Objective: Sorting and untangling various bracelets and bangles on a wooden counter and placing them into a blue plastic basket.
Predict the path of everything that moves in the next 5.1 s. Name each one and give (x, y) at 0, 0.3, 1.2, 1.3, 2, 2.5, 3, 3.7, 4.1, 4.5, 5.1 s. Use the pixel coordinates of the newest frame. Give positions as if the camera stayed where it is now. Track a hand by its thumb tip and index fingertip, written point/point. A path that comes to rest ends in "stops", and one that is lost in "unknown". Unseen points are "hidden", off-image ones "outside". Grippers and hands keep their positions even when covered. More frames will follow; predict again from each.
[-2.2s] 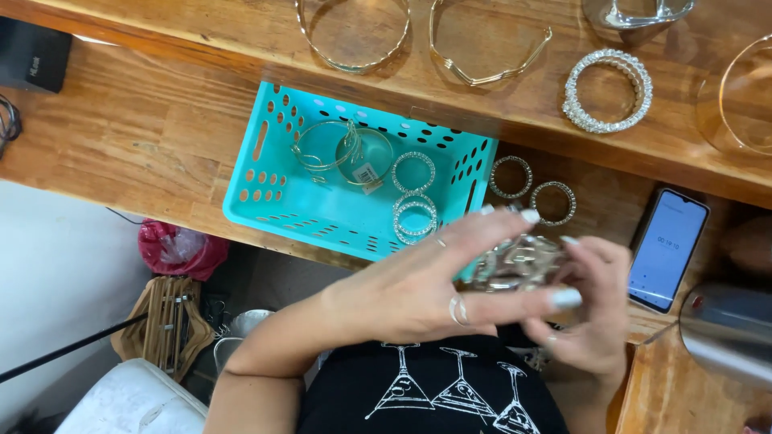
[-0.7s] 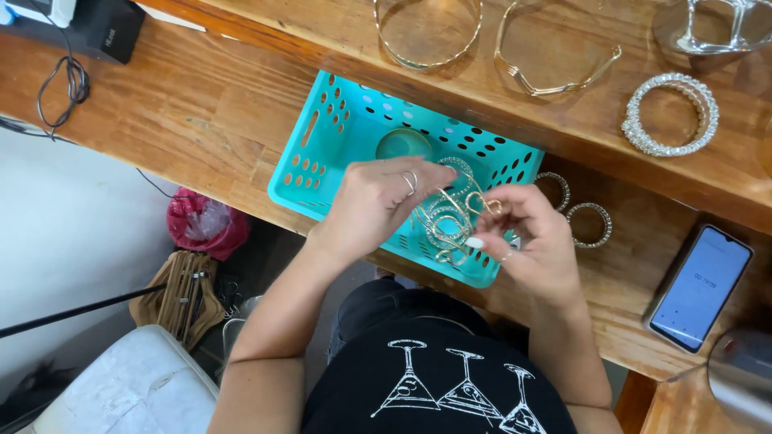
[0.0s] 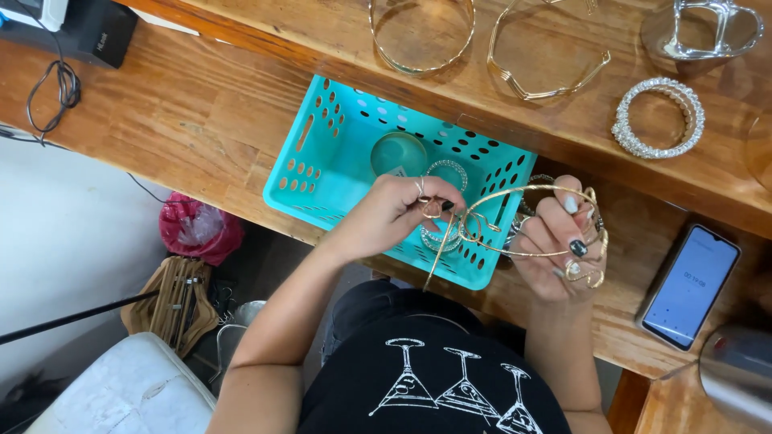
gold wire swirl arm cuff: (540, 231) (572, 269) (617, 294) (588, 301) (566, 248) stops
gold wire looped arm cuff: (452, 235) (459, 236) (442, 226) (442, 227) (521, 261) (562, 323) (640, 236) (640, 230) stops
smooth gold band bangle: (399, 158) (399, 158) (399, 158) (399, 158) (399, 158) (399, 158) (399, 158) (414, 175) (532, 266) (594, 215) hidden
left hand: (448, 206)/(470, 203) (432, 207)/(471, 194) (404, 205)/(411, 185) (396, 205)/(410, 186) (468, 247)/(497, 225) (550, 325)/(574, 293) (393, 184)/(384, 198) (390, 195)/(408, 202) (476, 307)/(511, 297) (421, 235)/(443, 196) (415, 226)/(424, 204)
right hand: (588, 205)/(577, 207) (604, 238)/(597, 237) (637, 316)/(632, 310) (607, 314)/(606, 305) (598, 323)/(643, 280) (570, 323)/(577, 298) (636, 265)/(636, 256) (582, 255)/(589, 240) (531, 315)/(535, 307) (600, 228)/(595, 218) (454, 210)/(445, 179)

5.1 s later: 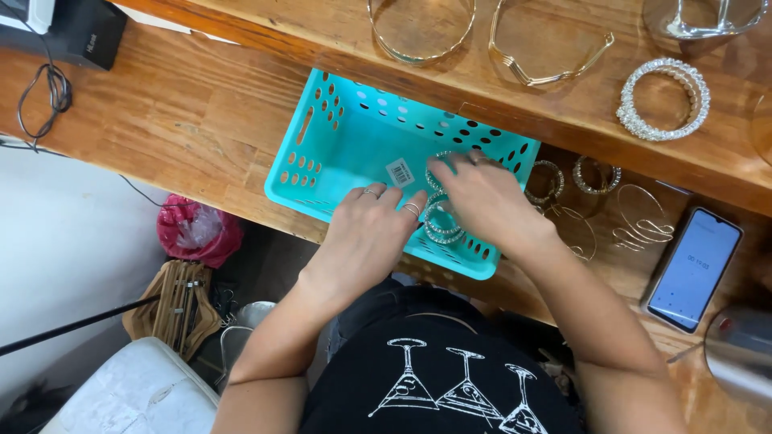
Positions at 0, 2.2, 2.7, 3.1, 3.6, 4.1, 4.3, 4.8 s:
multi-row rhinestone bracelet: (445, 171) (741, 132) stops
multi-row rhinestone bracelet: (444, 217) (538, 278) hidden hidden hidden outside stops
thin rhinestone bracelet: (444, 224) (444, 224) (444, 224) (444, 224) (426, 199) (604, 270) stops
left hand: (413, 220)/(421, 198) (522, 270)/(536, 226) (435, 223)/(450, 187) (440, 227)/(440, 205) (455, 255)/(451, 237) (495, 265)/(485, 245) (501, 269)/(498, 242) (499, 283)/(513, 214)
right hand: (451, 203)/(441, 173) (579, 306)/(562, 285) unknown

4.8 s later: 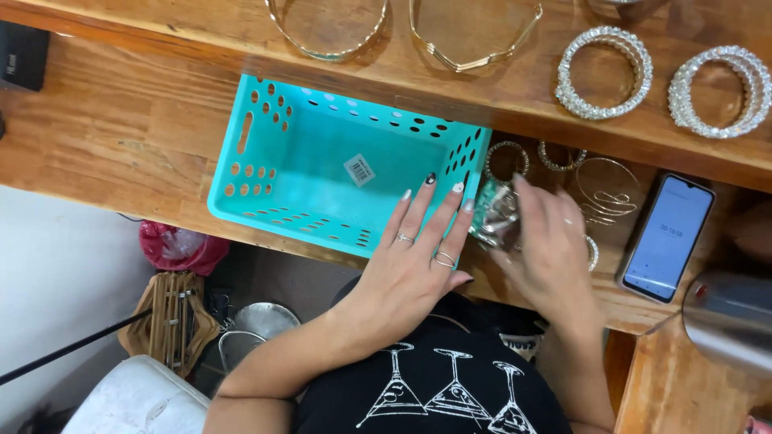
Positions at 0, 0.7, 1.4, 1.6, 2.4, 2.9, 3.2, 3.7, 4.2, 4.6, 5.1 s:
wide patterned silver cuff: (496, 215) (332, 144) (316, 128) (315, 119) (302, 147) stops
gold wire swirl arm cuff: (531, 221) (531, 221) (531, 221) (531, 221) (475, 244) (382, 162) (371, 156) stops
smooth gold band bangle: (540, 177) (540, 177) (540, 177) (540, 177) (540, 177) (540, 177) (540, 177) (540, 177) (540, 177) (540, 183) (496, 231)
thin rhinestone bracelet: (584, 253) (584, 253) (584, 253) (584, 253) (584, 253) (584, 253) (572, 255) (569, 261) (425, 224) (402, 224) (390, 218)
left hand: (469, 277)/(472, 206) (353, 180)/(310, 132) (331, 144)/(290, 138) (331, 131)/(285, 102) (471, 291)/(492, 276) (367, 182)/(373, 188) (348, 161)/(367, 166) (473, 255)/(490, 227) (432, 252)/(423, 250) (415, 236)/(400, 235) (461, 299)/(457, 261)
right hand: (489, 251)/(517, 182) (485, 278)/(520, 223) (542, 259)/(558, 235) (535, 248)/(541, 232) (536, 323)/(538, 306) (581, 262)/(586, 253) (589, 268)/(599, 254) (580, 281)/(583, 275) (536, 230)/(547, 204) (519, 200)/(529, 183) (488, 284)/(499, 275)

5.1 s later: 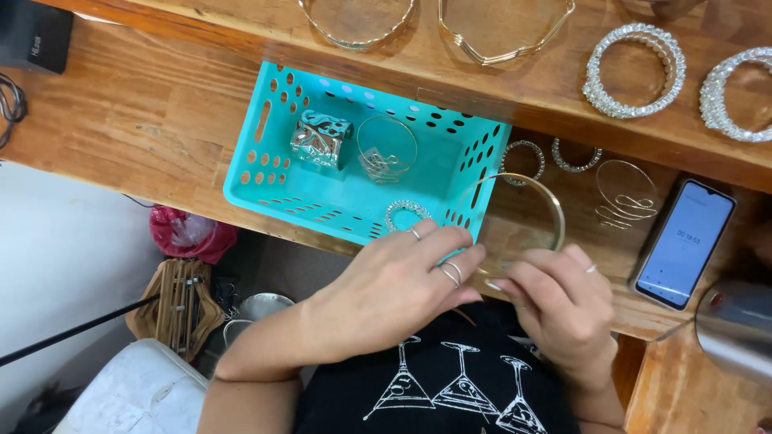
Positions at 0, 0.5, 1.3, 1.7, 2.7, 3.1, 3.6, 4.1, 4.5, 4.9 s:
gold wire looped arm cuff: (626, 193) (626, 193) (606, 235) (418, 200) (312, 167) stops
smooth gold band bangle: (511, 225) (440, 152) (426, 157) stops
rhinestone bracelet: (522, 163) (522, 163) (522, 163) (522, 163) (522, 163) (526, 183) (394, 213) (360, 191) (349, 192) (349, 192)
rhinestone bracelet: (577, 152) (577, 152) (577, 152) (577, 152) (577, 152) (577, 152) (577, 152) (574, 151) (571, 194) (423, 218)
left hand: (473, 293)/(471, 255) (405, 180)/(420, 189) (533, 311)/(546, 281) (419, 249)/(430, 229) (285, 182)/(303, 180) (393, 213)/(395, 187) (403, 240)/(392, 239) (371, 205)/(353, 195) (446, 235)/(442, 194) (420, 244)/(418, 242)
right hand: (501, 279)/(512, 270) (588, 230)/(604, 209) (608, 270)/(610, 271) (517, 298)/(559, 239) (533, 202)/(540, 174) (538, 201)/(538, 192) (545, 236)/(547, 210) (545, 179)/(563, 158) (591, 211)/(595, 206) (526, 265)/(538, 230)

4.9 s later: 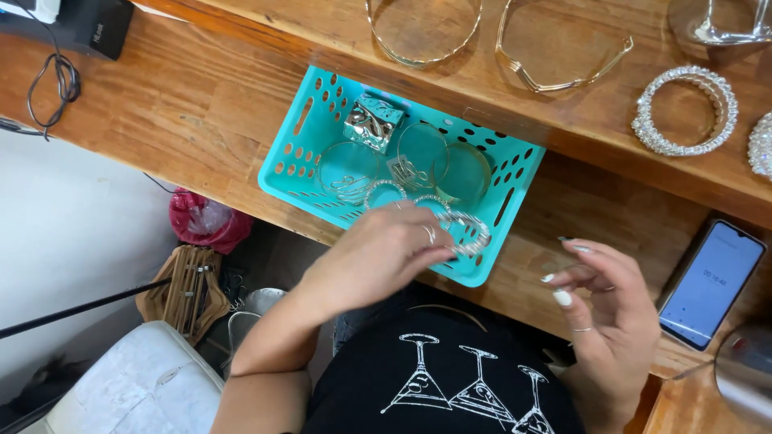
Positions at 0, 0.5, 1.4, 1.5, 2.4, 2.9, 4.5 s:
rhinestone bracelet: (462, 234) (446, 224) (426, 212) stops
multi-row rhinestone bracelet: (685, 111) (685, 111) (556, 224) (469, 195) (461, 173) stops
multi-row rhinestone bracelet: (761, 147) (761, 147) (761, 147) (761, 147) (542, 260) (440, 212) (435, 218)
multi-row rhinestone bracelet: hidden hidden hidden hidden hidden outside (362, 184)
wide polished silver cuff: (727, 24) (727, 24) (727, 24) (727, 24) (727, 24) (727, 24) (643, 196)
left hand: (456, 259)/(453, 257) (458, 247)/(448, 231) (530, 250)/(521, 257) (447, 219)/(451, 228) (533, 294)/(547, 242) (442, 244)/(421, 237) (364, 207)/(344, 194)
right hand: (561, 291)/(576, 257) (540, 292)/(544, 268) (647, 278)/(653, 270) (742, 228)/outside (572, 293)/(566, 279) outside (581, 260)/(598, 241)

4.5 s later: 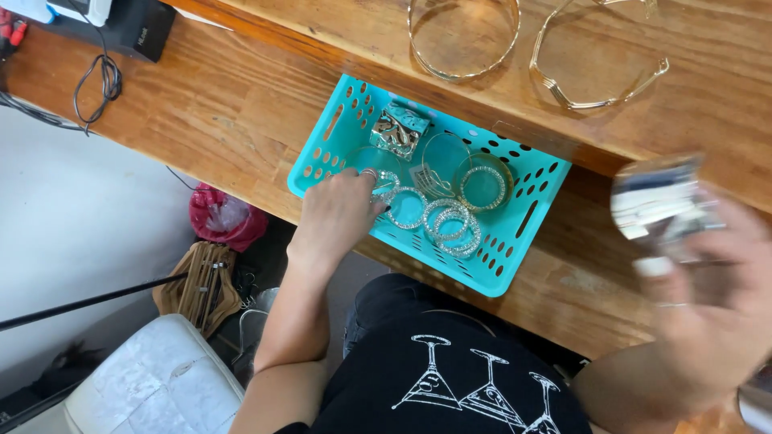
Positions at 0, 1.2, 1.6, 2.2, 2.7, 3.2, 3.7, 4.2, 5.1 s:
wide polished silver cuff: (663, 207) (468, 230) stops
gold chevron open bangle: (597, 54) (533, 269) (479, 277) (394, 234) (365, 119) (370, 124) (375, 131) (382, 138) (382, 138)
wide polished gold cuff: outside outside outside (484, 177) stops
twisted gold bangle: (463, 27) (463, 27) (463, 27) (463, 27) (463, 27) (463, 27) (468, 66) (459, 196) (425, 204)
left hand: (383, 209)/(363, 196) (450, 286)/(497, 297) (430, 297)/(457, 299) (360, 256)/(371, 260) (348, 139)/(367, 143) (379, 142)/(408, 140) (455, 125)/(449, 119) (445, 233)/(444, 218) (446, 285)/(447, 220)
right hand: (598, 269)/(616, 251) outside outside (493, 206)/(478, 205) (469, 259)/(467, 234) (469, 274)/(469, 265) (465, 285)/(476, 271) (491, 294)/(492, 269) (478, 313)/(482, 278)

